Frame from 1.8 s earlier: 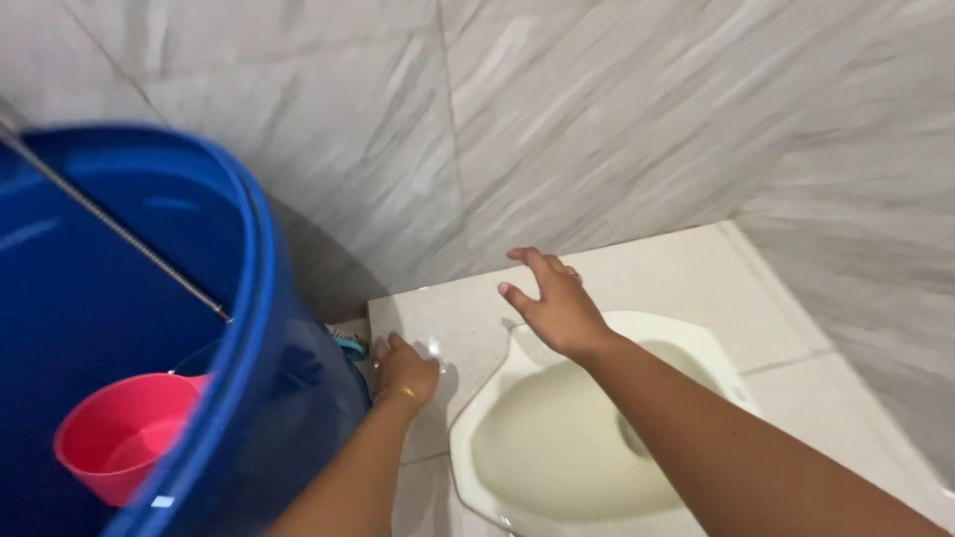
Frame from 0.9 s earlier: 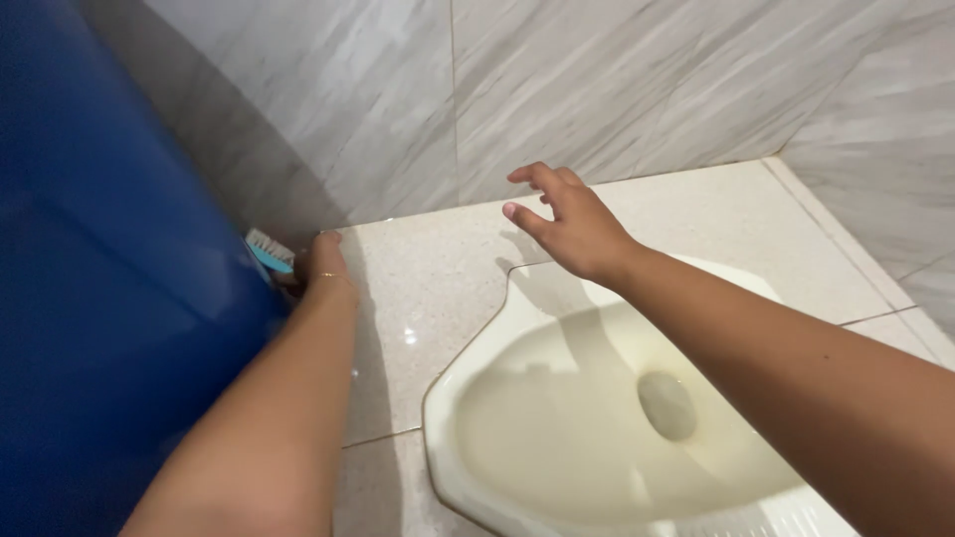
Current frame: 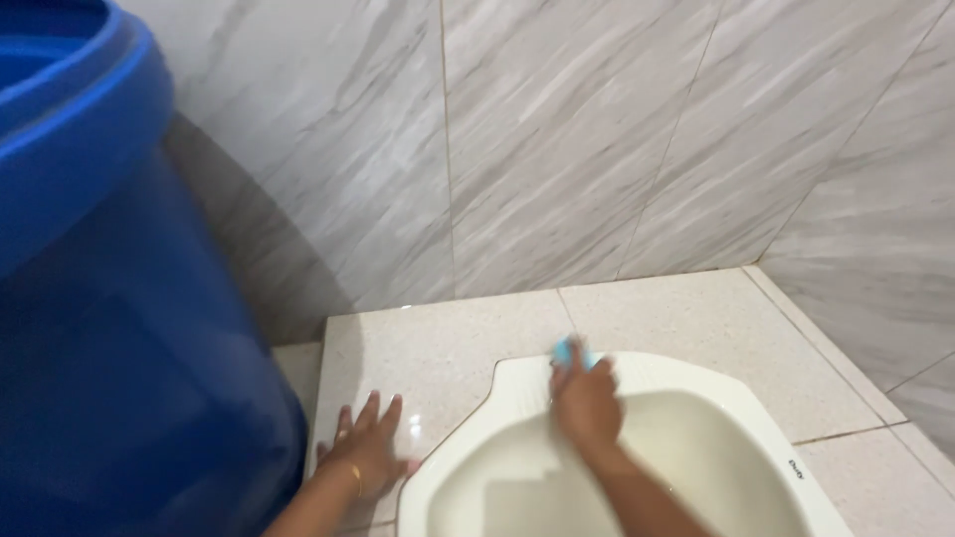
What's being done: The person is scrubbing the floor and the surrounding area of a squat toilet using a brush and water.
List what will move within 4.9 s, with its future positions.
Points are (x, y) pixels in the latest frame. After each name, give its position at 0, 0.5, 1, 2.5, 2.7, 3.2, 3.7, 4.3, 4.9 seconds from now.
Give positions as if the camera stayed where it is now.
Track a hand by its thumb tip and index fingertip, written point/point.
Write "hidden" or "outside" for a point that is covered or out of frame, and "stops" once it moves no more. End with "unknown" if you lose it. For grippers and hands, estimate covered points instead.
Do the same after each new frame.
light blue scrub brush: (570, 357) (576, 373) (512, 389) (607, 303) (413, 359) (404, 413) (323, 505) (362, 387) (337, 489)
left hand: (418, 460)/(397, 396) (413, 460)/(410, 376) (427, 455)/(412, 369) (413, 390)/(386, 366) (377, 382)/(351, 358) (328, 371)/(333, 354) (328, 340)/(331, 378) (333, 341)/(314, 356) (337, 347)/(316, 356)
right hand: (546, 367)/(552, 346) (570, 398)/(565, 381) (523, 418)/(520, 397) (597, 321)/(602, 322) (421, 366)/(413, 351) (411, 422)/(388, 398) (324, 531)/(316, 503) (365, 429)/(354, 409) (360, 515)/(348, 500)

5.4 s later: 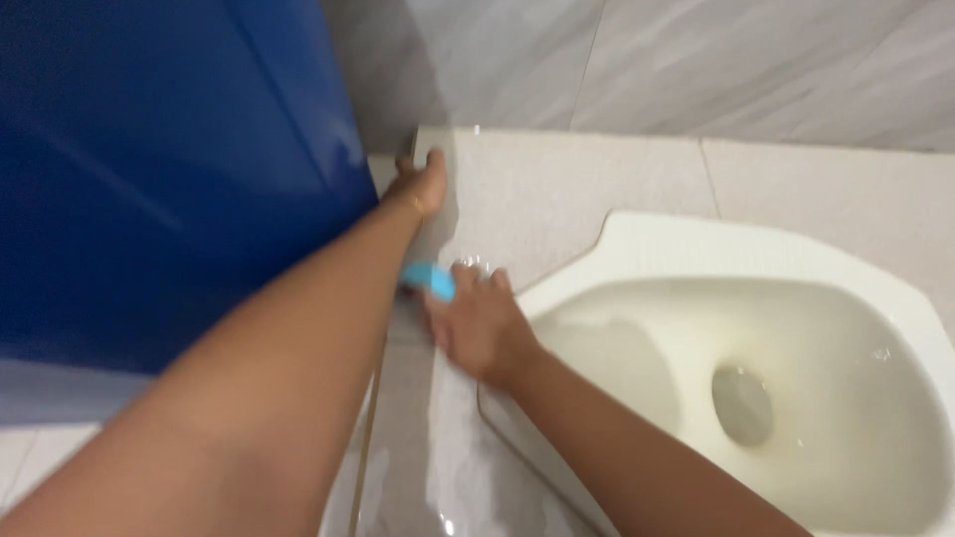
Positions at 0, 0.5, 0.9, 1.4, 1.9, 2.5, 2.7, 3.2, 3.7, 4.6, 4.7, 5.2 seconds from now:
light blue scrub brush: (428, 282) (438, 260) (618, 160) (732, 158) (558, 140) (568, 160) (869, 207) (811, 188) (623, 166) (677, 174) (717, 177) (784, 173)
left hand: (433, 153)/(404, 163) (432, 144)/(413, 159) (420, 153)/(411, 163) (448, 203)/(414, 171) (448, 212)/(408, 180) (439, 217)/(399, 185) (433, 215)/(394, 183) (433, 212)/(396, 180) (483, 228)/(465, 182) (650, 318)/(642, 200) (644, 321)/(635, 204) (651, 308)/(659, 200)
right hand: (424, 320)/(420, 302) (438, 285)/(424, 259) (599, 188)/(597, 158) (693, 181)/(697, 183) (548, 163)/(545, 138) (572, 191)/(561, 176) (824, 215)/(843, 193) (782, 204)/(785, 186) (613, 195)/(604, 163) (689, 204)/(678, 175) (723, 197)/(715, 185) (782, 208)/(767, 187)

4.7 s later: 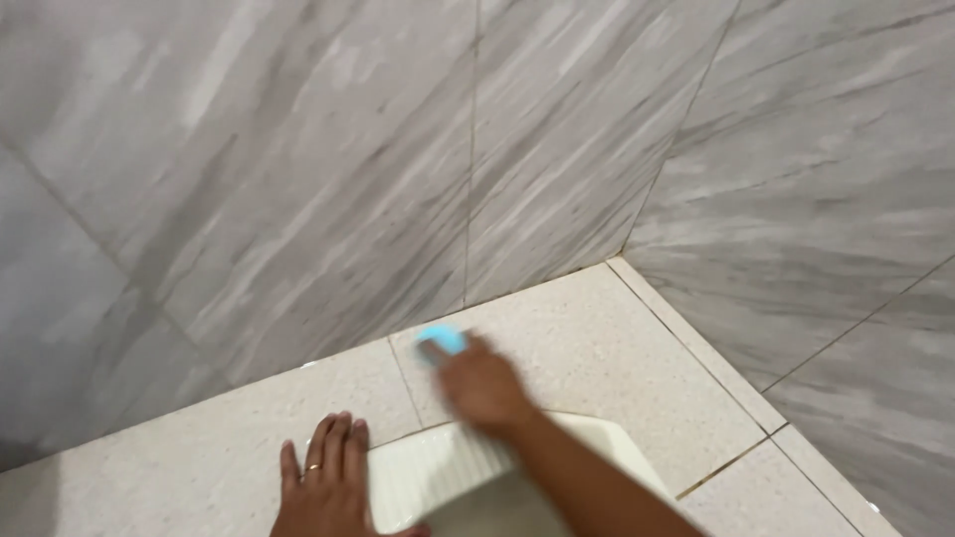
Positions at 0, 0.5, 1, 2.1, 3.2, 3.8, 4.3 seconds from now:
light blue scrub brush: (440, 343) (497, 315) (476, 319) (605, 278) (716, 355) (789, 419) (757, 441)
left hand: (434, 528)/(357, 418) (420, 528)/(370, 414) (424, 528)/(380, 408) (421, 516)/(385, 407) (534, 473)/(520, 378) (545, 471)/(516, 366) (546, 466)/(517, 368)
right hand: (450, 363)/(445, 348) (507, 349)/(492, 329) (487, 346)/(471, 330) (587, 297)/(589, 268) (700, 374)/(703, 332) (754, 434)/(768, 394) (729, 460)/(739, 437)

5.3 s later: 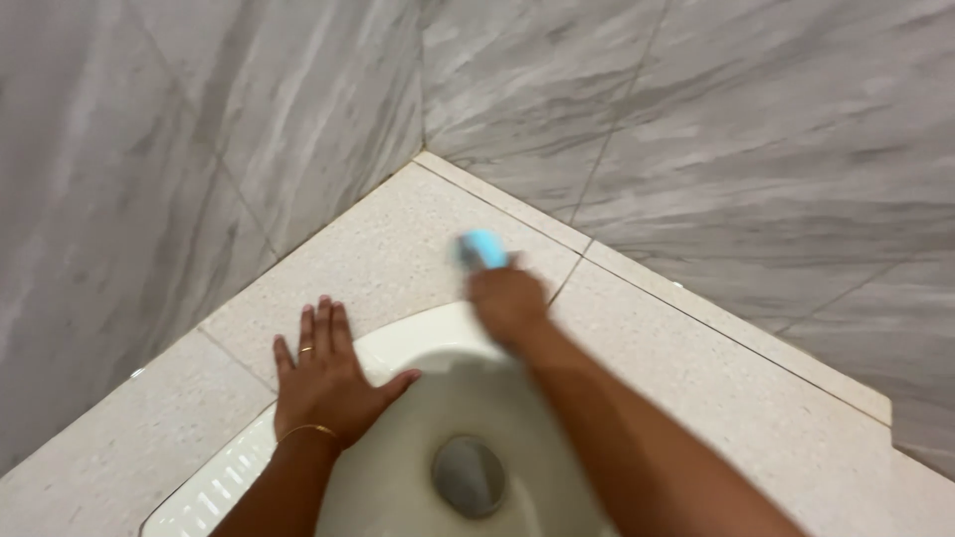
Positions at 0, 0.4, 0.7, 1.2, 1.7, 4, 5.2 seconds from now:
light blue scrub brush: (482, 252) (565, 239) (434, 245) (499, 250) (638, 316) (869, 404) (635, 378)
left hand: (418, 370)/(335, 305) (412, 372)/(330, 304) (411, 371)/(328, 306) (410, 372)/(330, 306) (412, 372)/(330, 304) (387, 372)/(318, 310) (421, 358)/(350, 304)
right hand: (485, 278)/(475, 236) (546, 260)/(541, 225) (436, 270)/(425, 251) (496, 276)/(490, 243) (629, 347)/(622, 309) (848, 414)/(865, 387) (630, 405)/(622, 366)

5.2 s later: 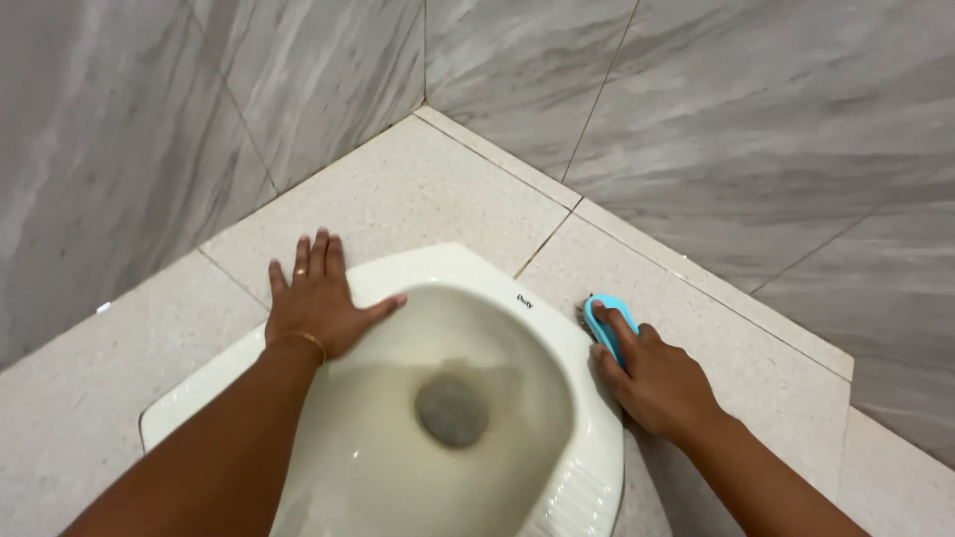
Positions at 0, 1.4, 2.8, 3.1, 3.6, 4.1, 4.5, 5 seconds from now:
light blue scrub brush: (609, 325) outside (395, 342) (424, 341) (338, 353) (462, 272) (463, 419) (448, 403)
left hand: (404, 296)/(339, 244) outside/(143, 470) (250, 478)/(172, 420) (247, 486)/(157, 435) (242, 488)/(172, 433) (236, 483)/(167, 426) (229, 481)/(145, 428) (229, 481)/(157, 427)
right hand: (601, 349)/(598, 316) outside (397, 358)/(403, 334) (405, 346)/(426, 325) (333, 382)/(361, 333) (482, 305)/(448, 272) (465, 426)/(456, 401) (439, 389)/(457, 406)

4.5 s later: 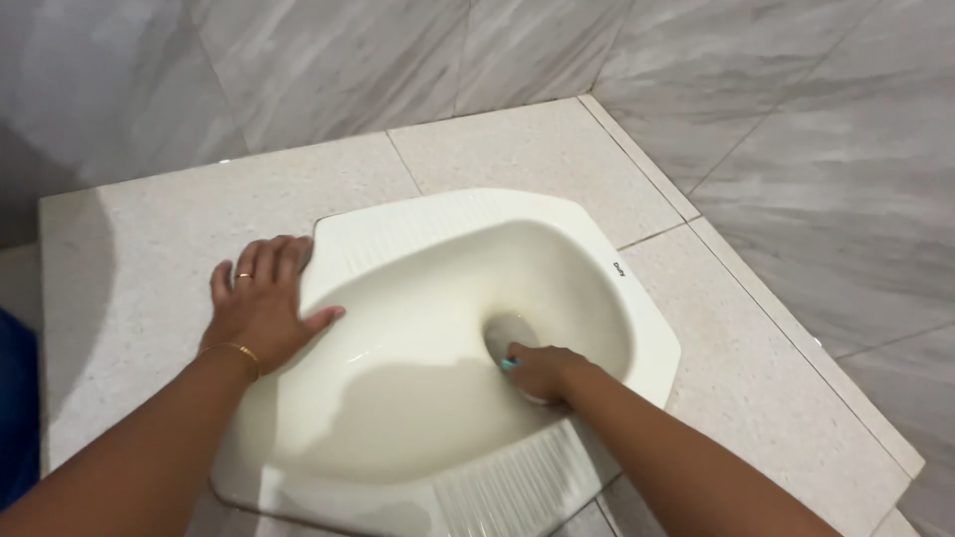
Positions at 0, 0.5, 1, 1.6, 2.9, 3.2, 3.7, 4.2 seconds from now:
light blue scrub brush: (510, 364) (502, 347) (501, 331) (519, 370) (512, 307) (512, 367) (319, 415) (368, 417)
right hand: (511, 367)/(508, 349) (500, 332)/(508, 354) (503, 316)/(506, 340) (528, 370)/(535, 365) (518, 303)/(505, 299) (494, 349)/(502, 358) (326, 450)/(310, 393) (379, 443)/(381, 384)

